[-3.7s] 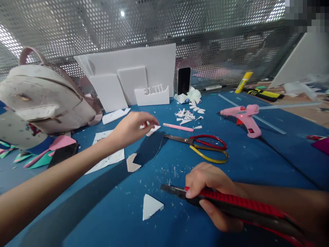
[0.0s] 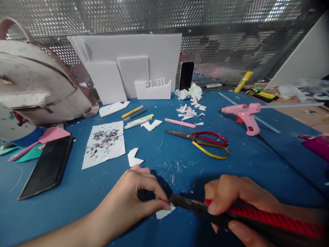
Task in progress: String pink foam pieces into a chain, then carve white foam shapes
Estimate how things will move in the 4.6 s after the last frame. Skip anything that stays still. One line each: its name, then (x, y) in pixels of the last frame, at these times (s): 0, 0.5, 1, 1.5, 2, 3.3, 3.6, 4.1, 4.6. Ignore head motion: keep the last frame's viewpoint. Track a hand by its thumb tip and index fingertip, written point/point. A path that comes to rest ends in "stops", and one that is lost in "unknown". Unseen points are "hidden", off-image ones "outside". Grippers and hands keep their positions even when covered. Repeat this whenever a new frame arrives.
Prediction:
red and black utility knife: (249, 218) (238, 216) (237, 200) (246, 223) (242, 193) hidden (198, 191) (242, 168) (248, 181)
triangular white foam piece: (164, 211) (164, 206) (164, 206) (164, 208) (163, 179) (165, 173) (165, 173) (165, 175) (164, 179)
left hand: (170, 199)/(170, 206) (189, 110)/(186, 114) (172, 128)/(165, 132) (159, 215)/(174, 194) (156, 191)/(164, 183) (158, 186)/(167, 179) (159, 186)/(170, 180) (171, 181)/(170, 163) (167, 150)/(166, 153)
right hand: (224, 225)/(219, 216) (210, 217)/(193, 209) (203, 202)/(195, 193) (229, 239)/(210, 225) (204, 185)/(201, 178) unknown

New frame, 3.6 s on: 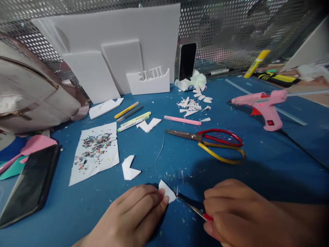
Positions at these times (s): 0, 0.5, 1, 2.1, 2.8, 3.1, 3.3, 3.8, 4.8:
red and black utility knife: (212, 221) (291, 207) (308, 234) outside (254, 195) (238, 200) (238, 196) (229, 217) (227, 220)
triangular white foam piece: (167, 192) (166, 197) (166, 201) (156, 212) (168, 188) (181, 186) (182, 185) (192, 207) (194, 214)
left hand: (159, 213)/(173, 201) (175, 206)/(173, 180) (168, 162)/(167, 165) (163, 203)/(159, 195) (167, 186)/(162, 178) (180, 194)/(179, 180) (163, 180)/(165, 171) (156, 182)/(158, 188) (188, 215)/(186, 227)
right hand: (214, 229)/outside (225, 187)/(219, 192) (232, 209)/(227, 207) (232, 231)/(233, 233) (197, 184)/(197, 173) (189, 189)/(194, 170) (189, 185)/(194, 168) (202, 190)/(202, 192) (202, 195)/(202, 198)

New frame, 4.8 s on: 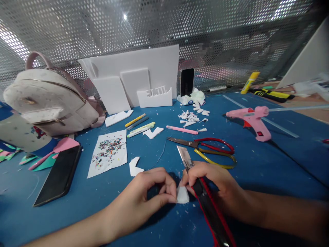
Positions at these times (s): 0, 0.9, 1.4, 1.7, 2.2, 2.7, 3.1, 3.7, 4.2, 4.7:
triangular white foam piece: (181, 196) (178, 196) (178, 199) (179, 204) (179, 206) (181, 211) (179, 208) (179, 202) stops
left hand: (177, 197)/(175, 204) (162, 172)/(161, 180) (148, 173)/(149, 179) (148, 172)/(149, 179) (172, 192)/(174, 196) (178, 199)/(176, 203) (148, 182)/(148, 190) (118, 185)/(119, 192) (115, 186)/(117, 193) (117, 187)/(120, 193)
right hand: (190, 186)/(189, 186) (189, 190)/(189, 190) (189, 192)/(189, 191) (189, 194)/(191, 195) (193, 197)/(191, 197) (198, 200)/(192, 206) (201, 200)/(194, 203) (194, 192)/(194, 195) stops

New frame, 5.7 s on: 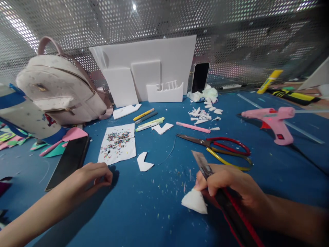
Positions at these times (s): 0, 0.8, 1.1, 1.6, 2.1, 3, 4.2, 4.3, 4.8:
red and black utility knife: (228, 204) (231, 202) (232, 202) (253, 202) (256, 210) (263, 232) (240, 208) (236, 207) (223, 199)
triangular white foam piece: (195, 202) (195, 195) (195, 194) (207, 174) (204, 180) (220, 234) (202, 198) (193, 186) (179, 173)
left hand: (108, 180)/(108, 186) (129, 183)/(132, 188) (132, 183)/(132, 190) (204, 203)/(206, 209) (208, 204)/(211, 207) (199, 117)/(198, 116) (172, 122)/(171, 133) (162, 142)/(169, 146) (144, 167)/(148, 146)
right hand: (209, 192)/(209, 195) (205, 185)/(210, 188) (205, 183)/(210, 185) (208, 173)/(225, 164) (210, 179)/(224, 170) (228, 218)/(246, 231) (209, 191)/(217, 189) (201, 185)/(207, 179) (188, 183)/(191, 176)

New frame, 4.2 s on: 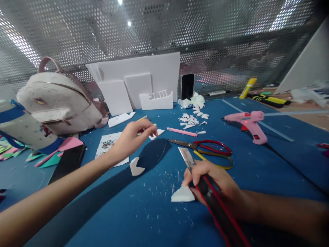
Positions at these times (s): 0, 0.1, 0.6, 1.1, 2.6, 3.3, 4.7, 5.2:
red and black utility knife: (213, 200) (211, 200) (201, 195) (178, 185) (214, 185) (222, 179) (170, 189) (168, 193)
triangular white foam piece: (183, 195) (177, 185) (165, 175) (144, 183) (152, 181) (142, 190) (125, 198) (129, 201)
rounded notched white foam piece: (136, 167) (136, 167) (133, 166) (119, 176) (188, 174) (195, 167) (195, 165) (195, 165)
left hand: (157, 129)/(158, 138) (149, 146)/(156, 150) (135, 171)/(139, 151) (112, 182)/(128, 149) (151, 189)/(159, 174) (145, 201)/(144, 185) (122, 197)/(134, 193) (129, 210)/(138, 192)
right hand: (190, 188)/(194, 185) (185, 184)/(188, 177) (173, 183)/(176, 176) (154, 184)/(155, 171) (195, 185)/(190, 168) (202, 177)/(196, 160) (174, 205)/(169, 203) (169, 209)/(171, 213)

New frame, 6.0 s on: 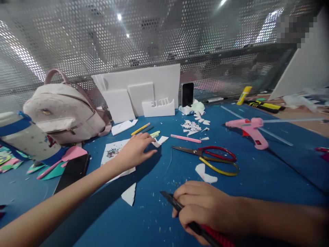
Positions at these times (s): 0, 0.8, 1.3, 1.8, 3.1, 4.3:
red and black utility knife: (200, 230) (230, 197) (237, 197) (229, 199) (221, 202) (229, 212)
V-shaped white foam piece: (159, 142) (163, 169) (173, 201) (171, 199) (165, 146) (164, 121)
left hand: (156, 151)/(157, 144) (163, 176)/(162, 161) (180, 221)/(172, 193) (168, 220)/(166, 213) (163, 148)/(164, 150) (155, 106)/(154, 104)
right hand: (186, 230)/(185, 228) (195, 182)/(196, 174) (196, 178)/(194, 176) (192, 187)/(189, 183) (202, 207)/(199, 194) (207, 211)/(198, 202)

